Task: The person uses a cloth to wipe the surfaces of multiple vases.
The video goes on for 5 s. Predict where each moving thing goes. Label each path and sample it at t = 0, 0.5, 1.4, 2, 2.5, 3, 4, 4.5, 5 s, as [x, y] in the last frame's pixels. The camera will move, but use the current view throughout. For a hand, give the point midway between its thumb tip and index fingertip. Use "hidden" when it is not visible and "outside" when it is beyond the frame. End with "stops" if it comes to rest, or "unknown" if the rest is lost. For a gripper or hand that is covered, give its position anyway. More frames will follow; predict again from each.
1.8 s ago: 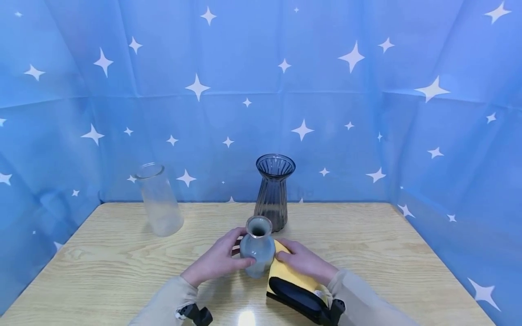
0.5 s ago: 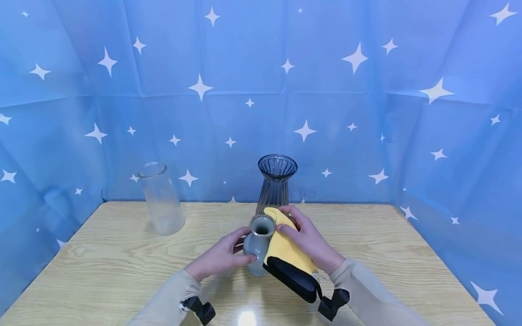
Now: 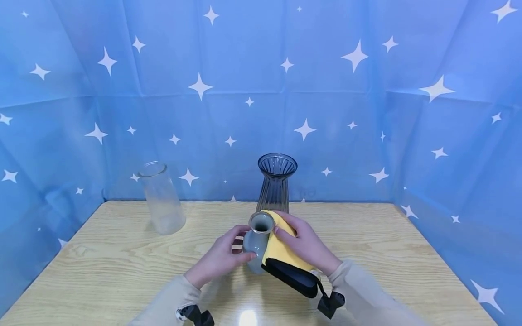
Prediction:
yellow cloth with black trim: [288, 255] [292, 267] [298, 278] [297, 270] [299, 261] [295, 254] [295, 269] [297, 279] [298, 281]
right hand: [278, 220] [281, 229] [279, 247] [282, 238] [280, 230] [284, 219] [283, 233] [281, 242] [280, 248]

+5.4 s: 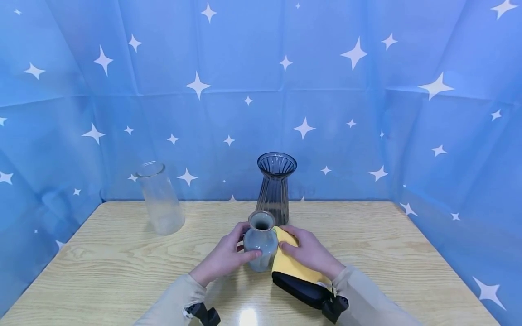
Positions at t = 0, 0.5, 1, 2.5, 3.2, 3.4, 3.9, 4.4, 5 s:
yellow cloth with black trim: [299, 272] [298, 265] [292, 259] [296, 282] [300, 281] [299, 274] [302, 263] [294, 259] [292, 263]
right hand: [284, 235] [279, 232] [281, 222] [284, 246] [282, 245] [284, 238] [282, 234] [279, 224] [279, 227]

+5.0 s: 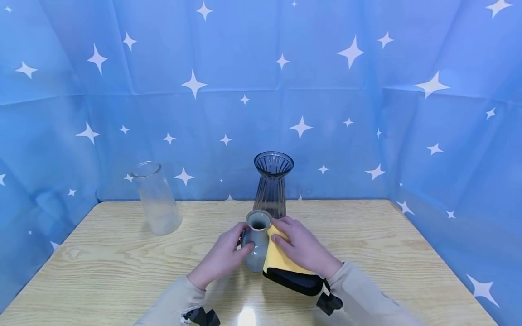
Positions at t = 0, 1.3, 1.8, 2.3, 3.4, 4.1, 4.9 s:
yellow cloth with black trim: [289, 263] [293, 281] [293, 281] [296, 266] [286, 261] [285, 270] [292, 284]
right hand: [276, 227] [278, 247] [277, 245] [279, 230] [272, 225] [284, 231] [281, 249]

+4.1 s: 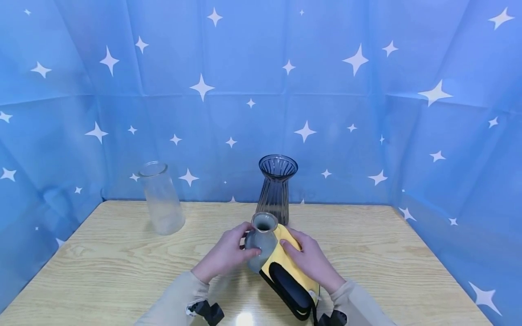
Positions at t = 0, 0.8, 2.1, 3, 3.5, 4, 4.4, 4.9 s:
yellow cloth with black trim: [288, 272] [295, 286] [292, 261] [287, 268] [288, 282] [290, 279] [298, 264] [290, 254]
left hand: [267, 241] [267, 241] [267, 237] [265, 236] [263, 236] [265, 234] stops
right hand: [287, 233] [284, 251] [283, 224] [283, 229] [278, 247] [283, 242] [284, 231] [285, 215]

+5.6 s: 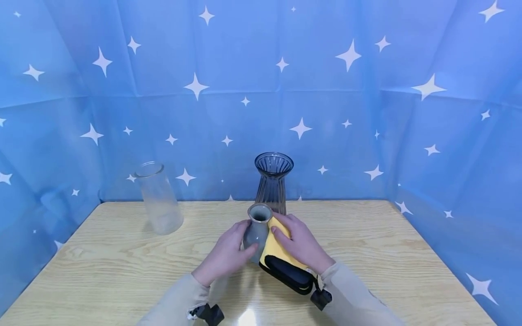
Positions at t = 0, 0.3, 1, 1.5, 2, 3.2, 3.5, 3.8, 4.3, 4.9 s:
small blue-gray ceramic vase: [257, 235] [258, 233] [256, 233] [242, 228] [217, 213] [204, 205] stops
yellow cloth with black trim: [285, 257] [283, 262] [288, 277] [301, 278] [318, 278] [359, 249] [359, 238] [356, 229] [349, 229] [328, 231]
left hand: [261, 231] [263, 229] [261, 231] [247, 224] [221, 206] [237, 189] [259, 203] [268, 207] [272, 200] [271, 203]
right hand: [277, 220] [283, 223] [275, 247] [293, 238] [307, 240] [360, 208] [358, 199] [355, 191] [348, 193] [326, 195]

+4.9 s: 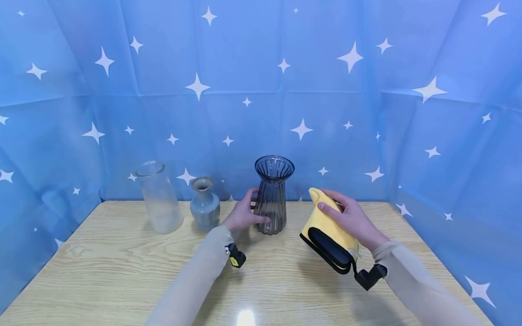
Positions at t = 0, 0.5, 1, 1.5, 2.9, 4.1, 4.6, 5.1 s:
yellow cloth with black trim: [329, 232] [314, 224] [301, 231] [291, 252] [298, 279] [291, 242] [293, 276] [300, 286]
ribbed smoky glass vase: [272, 195] [270, 204] [269, 223] [268, 224] [263, 227] stops
left hand: [272, 204] [270, 215] [270, 233] [270, 236] [265, 238] stops
right hand: [327, 196] [312, 187] [305, 192] [296, 213] [289, 244] [296, 207] [288, 237] [290, 258]

